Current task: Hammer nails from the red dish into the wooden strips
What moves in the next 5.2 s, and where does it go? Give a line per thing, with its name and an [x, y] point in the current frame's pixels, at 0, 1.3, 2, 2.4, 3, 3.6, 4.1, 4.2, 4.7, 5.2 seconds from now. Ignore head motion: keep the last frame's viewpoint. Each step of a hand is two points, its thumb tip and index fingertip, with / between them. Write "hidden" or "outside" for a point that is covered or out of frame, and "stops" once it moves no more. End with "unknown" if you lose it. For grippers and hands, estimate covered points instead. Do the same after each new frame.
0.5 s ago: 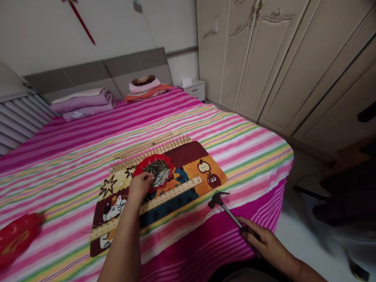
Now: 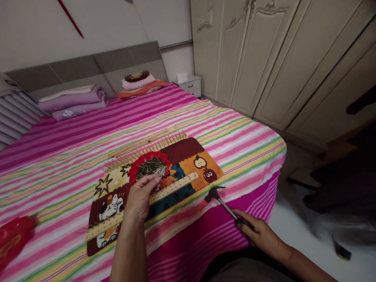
claw hammer with black grip: [231, 212] [229, 206] [225, 205] [228, 213] [228, 213] [227, 214] [228, 213] [229, 214] [229, 214] [207, 197]
thin metal nail: [160, 178] [183, 181] [183, 181] hidden hidden hidden hidden hidden hidden hidden
thin metal nail: hidden hidden hidden hidden [152, 178] [163, 180] [175, 183] [175, 184] [176, 183] [178, 185]
left hand: [162, 178]/[160, 177] [183, 181]/[185, 181] [184, 182]/[186, 181] [157, 178]/[158, 176] [151, 177]/[152, 178] [166, 180]/[163, 179] [177, 183]/[177, 183] [176, 183]/[177, 183] [177, 183]/[177, 182] [178, 185]/[180, 183]
right hand: [237, 222]/[228, 210] [237, 221]/[225, 204] [235, 220]/[221, 202] [234, 225]/[226, 211] [234, 225]/[226, 211] [234, 225]/[225, 211] [234, 224]/[225, 211] [234, 224]/[225, 211] [235, 225]/[226, 211] [218, 211]/[206, 193]

